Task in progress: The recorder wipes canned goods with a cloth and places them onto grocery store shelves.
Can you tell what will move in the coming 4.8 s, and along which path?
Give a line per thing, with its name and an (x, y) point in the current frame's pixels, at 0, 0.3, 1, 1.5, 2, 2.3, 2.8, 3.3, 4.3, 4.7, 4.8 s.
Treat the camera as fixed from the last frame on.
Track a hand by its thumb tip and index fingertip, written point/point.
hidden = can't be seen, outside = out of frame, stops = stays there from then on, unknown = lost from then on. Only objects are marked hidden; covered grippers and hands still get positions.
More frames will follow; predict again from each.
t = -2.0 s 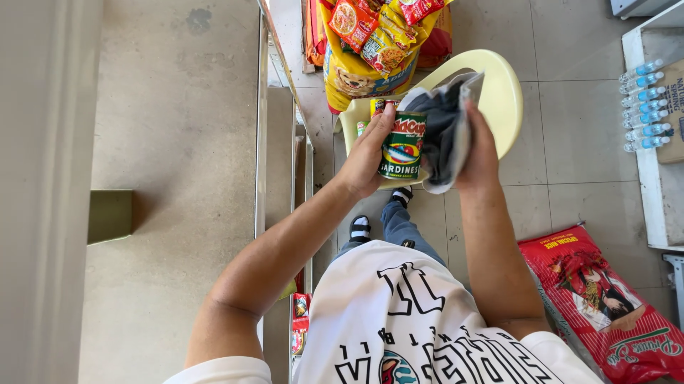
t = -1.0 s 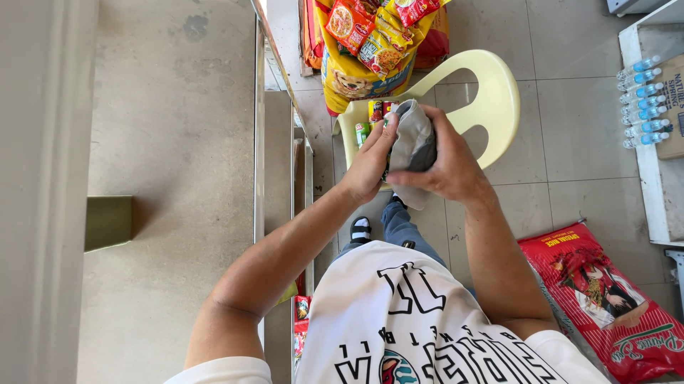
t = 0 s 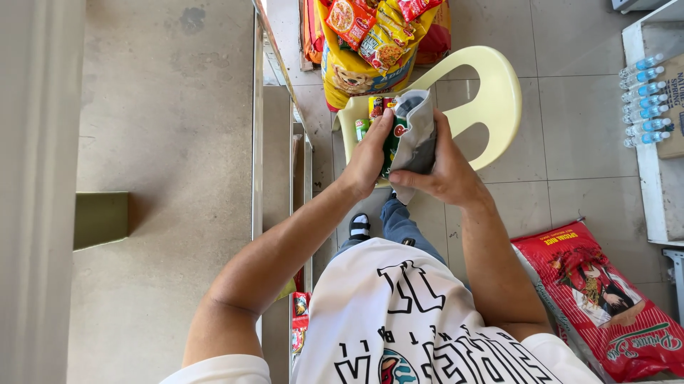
gray and white cloth: (416, 139) (408, 139) (448, 121) (415, 133) (425, 119) (442, 110) (413, 118) (415, 131) (414, 128) (414, 128) (420, 119)
left hand: (386, 103)/(400, 116) (392, 100)/(395, 104) (369, 98)/(400, 115) (374, 98)/(395, 119) (395, 107)/(398, 98) (391, 114)/(405, 108) (369, 97)/(400, 115) (380, 107)/(393, 110) (377, 98)/(404, 119) stops
right hand: (387, 178)/(416, 110) (379, 187)/(409, 105) (464, 120)/(453, 104) (382, 171)/(410, 109) (386, 144)/(415, 107) (446, 99)/(440, 105) (392, 168)/(415, 97) (382, 182)/(409, 114) (407, 170)/(425, 91) (397, 169)/(419, 103) (399, 154)/(419, 102)

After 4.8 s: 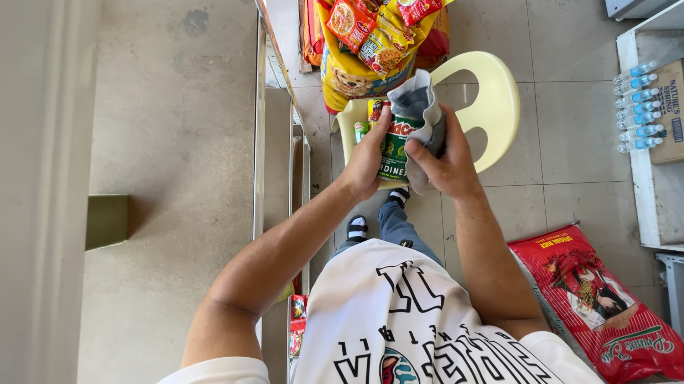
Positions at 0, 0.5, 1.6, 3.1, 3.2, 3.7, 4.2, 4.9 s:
green sardine can: (398, 148) (395, 144) (394, 149) (390, 146) (384, 146) (402, 156) (398, 144) (391, 139)
gray and white cloth: (420, 121) (412, 133) (420, 122) (413, 129) (405, 135) (436, 109) (432, 123) (405, 141)
left hand: (380, 99)/(404, 123) (394, 109)/(405, 115) (378, 100)/(404, 119) (378, 101)/(395, 117) (374, 100)/(395, 118) (393, 113)/(412, 123) (378, 102)/(400, 114) (381, 102)/(382, 106)
right hand: (399, 155)/(419, 104) (381, 175)/(410, 110) (392, 165)/(423, 106) (387, 174)/(413, 104) (381, 185)/(409, 104) (418, 110)/(442, 95) (421, 146)/(429, 111) (380, 172)/(414, 104)

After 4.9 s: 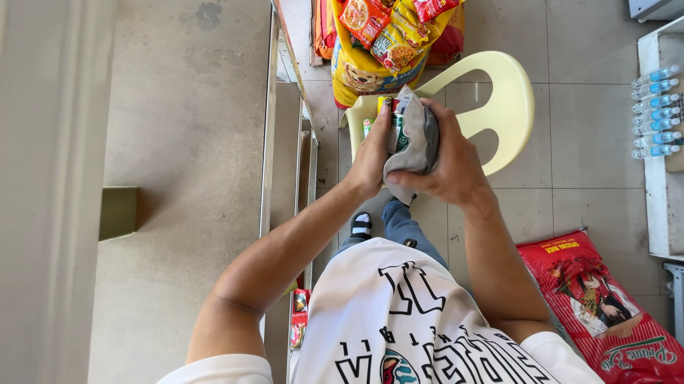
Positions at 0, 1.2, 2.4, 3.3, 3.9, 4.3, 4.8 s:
green sardine can: (400, 139) (404, 148) (411, 159) (423, 149) (414, 157) (417, 151) (407, 142)
gray and white cloth: (414, 141) (427, 149) (451, 131) (500, 114) (442, 144) (435, 143) (478, 119)
left hand: (390, 101)/(392, 104) (391, 102)/(418, 122) (403, 101)/(428, 125) (417, 110)/(431, 124) (401, 106)/(423, 133) (419, 108)/(422, 121) (389, 101)/(416, 118)
right hand: (387, 172)/(425, 103) (395, 186)/(435, 113) (413, 156)/(449, 117) (496, 123)/(501, 104) (397, 185)/(441, 116) (403, 175)/(438, 121) (473, 127)/(473, 115)

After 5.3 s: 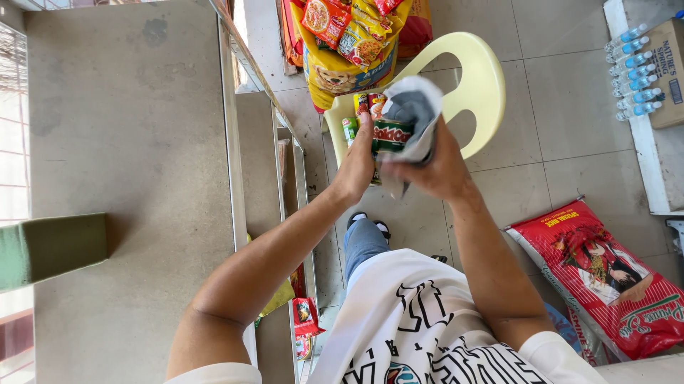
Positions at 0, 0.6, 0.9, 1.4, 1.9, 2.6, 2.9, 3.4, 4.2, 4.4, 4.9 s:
green sardine can: (388, 144) (397, 161) (397, 150) (391, 149) (396, 154) (382, 145) (377, 141) (366, 134) (395, 137) (385, 137) (380, 145)
gray and white cloth: (413, 123) (451, 111) (480, 114) (410, 182) (419, 202) (405, 187) (414, 179) (428, 166) (428, 190) (400, 195) (395, 196)
left hand: (369, 101)/(379, 107) (416, 164)/(412, 119) (415, 175)/(404, 126) (403, 173)/(410, 129) (402, 175)/(407, 131) (401, 179)/(411, 131) (406, 181)/(412, 135) (402, 146)/(370, 101) (396, 164)/(392, 113) (388, 164)/(388, 112) (396, 160)/(388, 121)
right hand: (374, 172)/(402, 109) (426, 114)/(442, 98) (453, 137)/(470, 111) (393, 191)/(395, 160) (405, 211)/(402, 177) (393, 192)/(394, 163) (397, 194)/(400, 160) (448, 154)/(437, 144) (405, 211)/(406, 157) (386, 201)/(384, 171) (386, 191)/(379, 172)

